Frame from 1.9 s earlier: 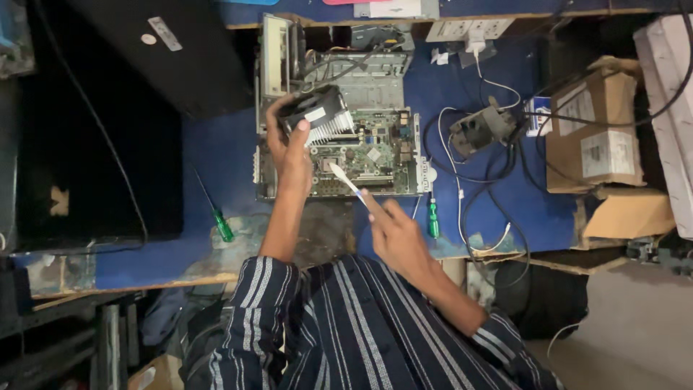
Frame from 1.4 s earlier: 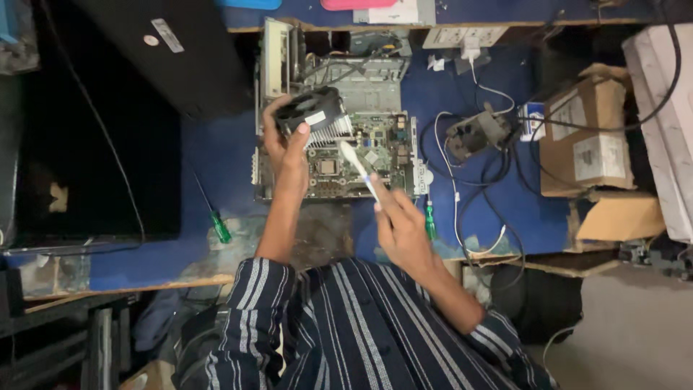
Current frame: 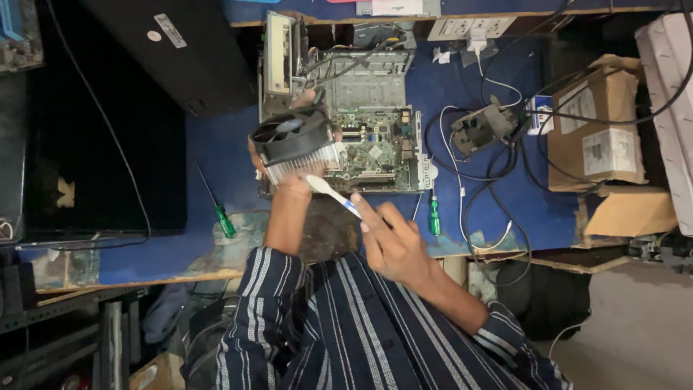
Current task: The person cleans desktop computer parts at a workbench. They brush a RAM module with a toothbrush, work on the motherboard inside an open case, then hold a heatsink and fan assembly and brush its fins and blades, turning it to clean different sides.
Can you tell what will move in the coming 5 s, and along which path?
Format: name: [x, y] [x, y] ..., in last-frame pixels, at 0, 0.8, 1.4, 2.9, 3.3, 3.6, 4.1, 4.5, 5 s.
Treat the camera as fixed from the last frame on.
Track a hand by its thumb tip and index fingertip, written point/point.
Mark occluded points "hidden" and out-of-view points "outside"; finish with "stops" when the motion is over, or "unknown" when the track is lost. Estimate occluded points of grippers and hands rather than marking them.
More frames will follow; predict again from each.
CPU heatsink with black fan: [295, 144] [285, 141] [324, 146] [320, 136] [316, 130] [319, 130] [303, 133] stops
white and blue toothbrush: [349, 205] [349, 212] [382, 139] [375, 185] [361, 190] [351, 188] [365, 192] [381, 174] [364, 172]
left hand: [245, 142]/[309, 97] [239, 139]/[300, 92] [276, 139]/[327, 101] [284, 123]/[315, 100] [278, 118]/[307, 96] [281, 119]/[308, 95] [266, 120]/[295, 98] [268, 118]/[295, 96] [263, 117]/[292, 92]
right hand: [368, 223]/[357, 195] [366, 229]/[354, 202] [367, 177]/[363, 156] [389, 206]/[377, 177] [381, 216]/[364, 185] [373, 215]/[356, 184] [382, 211]/[369, 186] [393, 199]/[384, 168] [381, 200]/[374, 170]

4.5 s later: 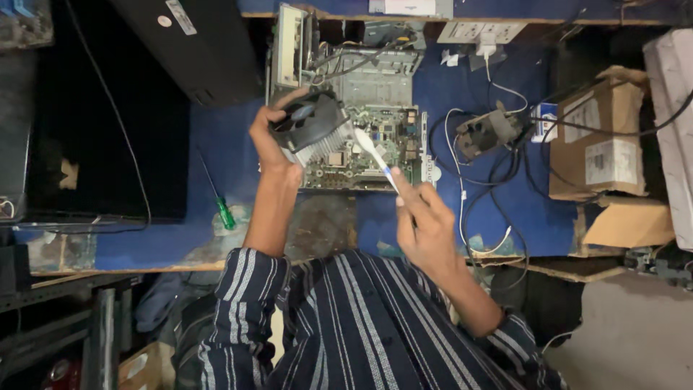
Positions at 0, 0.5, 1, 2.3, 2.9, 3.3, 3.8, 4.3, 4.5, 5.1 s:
CPU heatsink with black fan: [311, 126] [309, 125] [299, 129] [385, 143] [363, 123] [354, 116] [333, 117] [336, 148] [340, 154] [311, 171]
white and blue toothbrush: [388, 172] [371, 169] [379, 200] [427, 131] [399, 174] [395, 172] [402, 175] [431, 191] [428, 196] [457, 201]
left hand: [277, 110]/[304, 89] [272, 109]/[302, 85] [269, 113]/[307, 87] [374, 171]/[365, 129] [353, 146]/[342, 108] [339, 142]/[329, 104] [323, 139]/[312, 99] [352, 192]/[291, 138] [354, 197]/[305, 146] [325, 208]/[277, 155]
right hand: [398, 197]/[392, 166] [387, 198]/[381, 168] [384, 213]/[380, 192] [368, 189]/[427, 127] [413, 200]/[409, 168] [410, 199]/[404, 166] [411, 194]/[403, 159] [434, 203]/[428, 183] [436, 208]/[416, 195] [453, 206]/[455, 201]

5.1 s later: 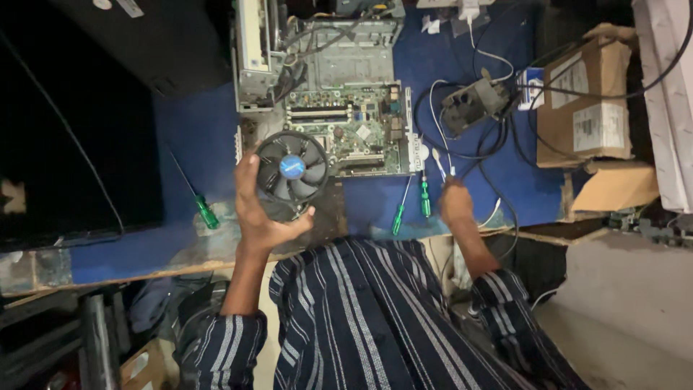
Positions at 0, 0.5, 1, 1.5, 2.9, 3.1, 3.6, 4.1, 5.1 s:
CPU heatsink with black fan: [291, 169] [295, 173] [283, 171] [266, 157] [240, 139] [235, 148] [254, 176] [258, 201] [272, 197]
white and blue toothbrush: [446, 178] [447, 192] [462, 168] [454, 171] [454, 171] [454, 171] [457, 175] [457, 183] [471, 187]
left hand: [311, 205]/[251, 156] [314, 210]/[258, 161] [307, 206]/[244, 160] [294, 187]/[229, 148] [263, 159]/[201, 142] [261, 169]/[196, 152] [278, 202]/[212, 173] [282, 229]/[216, 196] [296, 225]/[232, 192]
right hand: [442, 184]/[444, 179] [450, 196]/[448, 195] [464, 176]/[475, 162] [373, 148]/[364, 143] [362, 170]/[347, 171] [362, 164]/[348, 166] [458, 163]/[460, 151] [452, 147]/[443, 143] [491, 138]/[460, 166]

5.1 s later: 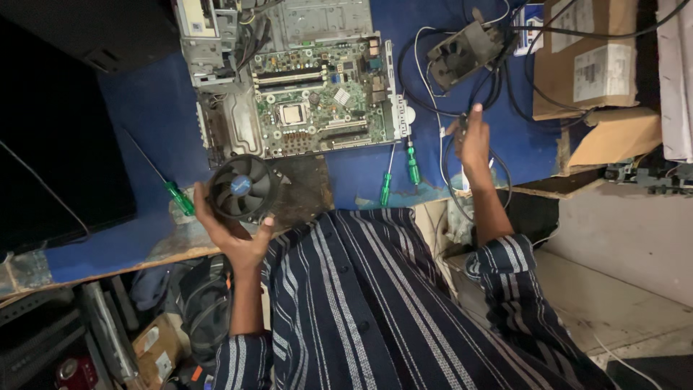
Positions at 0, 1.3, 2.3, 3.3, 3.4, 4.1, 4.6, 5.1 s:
CPU heatsink with black fan: [241, 187] [292, 192] [288, 199] [278, 192] [278, 189] [281, 178] [291, 176] [308, 195]
white and blue toothbrush: [462, 149] [435, 160] [447, 233] [435, 238] [438, 225] [426, 203] [415, 182] [389, 187]
left hand: [271, 215]/[196, 186] [316, 225]/[246, 193] [310, 230]/[246, 193] [302, 225]/[234, 186] [302, 221]/[234, 182] [301, 210]/[235, 169] [314, 210]/[246, 168] [329, 233]/[263, 191]
right hand: [482, 98]/[449, 131] [430, 162]/[420, 145] [437, 228]/[436, 220] [425, 225]/[427, 221] [427, 216]/[429, 211] [422, 236]/[426, 238] [420, 161]/[403, 156] [370, 171]/[357, 163]

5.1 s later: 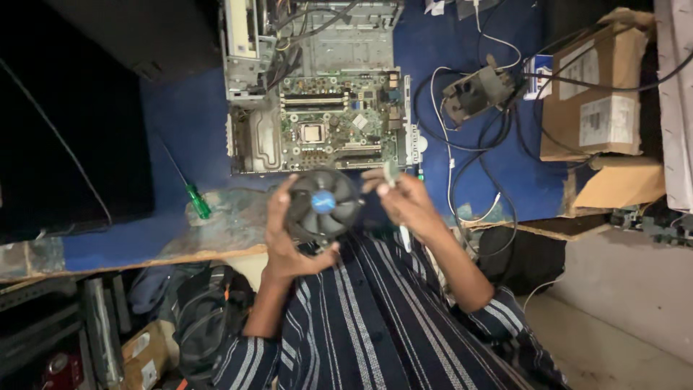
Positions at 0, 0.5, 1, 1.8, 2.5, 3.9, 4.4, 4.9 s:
CPU heatsink with black fan: [323, 204] [339, 183] [314, 170] [327, 165] [335, 171] [327, 158] stops
white and blue toothbrush: [397, 208] [390, 205] [454, 182] [395, 200] [379, 195] [377, 191] [377, 197] [370, 201]
left hand: [338, 242]/[283, 194] [324, 192]/[319, 159] [294, 177]/[303, 160] [311, 170]/[301, 137] [316, 177]/[301, 139] [309, 164]/[297, 130] [314, 164]/[301, 132] [314, 165]/[306, 134]
right hand: [382, 189]/[370, 181] [376, 184]/[366, 167] [440, 175]/[431, 161] [422, 213]/[393, 191] [415, 213]/[381, 187] [422, 210]/[380, 179] [405, 205]/[372, 189] [397, 216]/[370, 190]

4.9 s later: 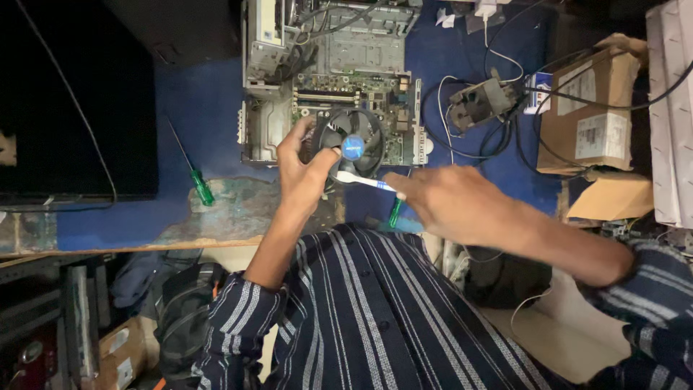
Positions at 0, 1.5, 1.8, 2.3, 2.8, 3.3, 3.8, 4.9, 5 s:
CPU heatsink with black fan: [352, 146] [349, 150] [343, 151] [347, 152] [344, 151] [349, 166] [346, 169] [355, 163] [351, 161]
white and blue toothbrush: [388, 186] [393, 189] [396, 171] [392, 189] [408, 172] [404, 193] [420, 167] [405, 133] [420, 130]
left hand: [335, 149]/[328, 120] [330, 151]/[323, 122] [325, 152]/[321, 126] [330, 154]/[326, 126] [324, 151]/[315, 121] [331, 165]/[331, 133] [325, 165]/[324, 134] [341, 162]/[335, 132] [337, 160]/[326, 130]
right hand: [414, 202]/[388, 177] [417, 195]/[410, 187] [419, 181]/[412, 165] [424, 206]/[405, 179] [432, 189]/[418, 167] [435, 208]/[413, 184] [441, 178]/[435, 163] [391, 156]/[394, 137] [426, 147]/[415, 132]

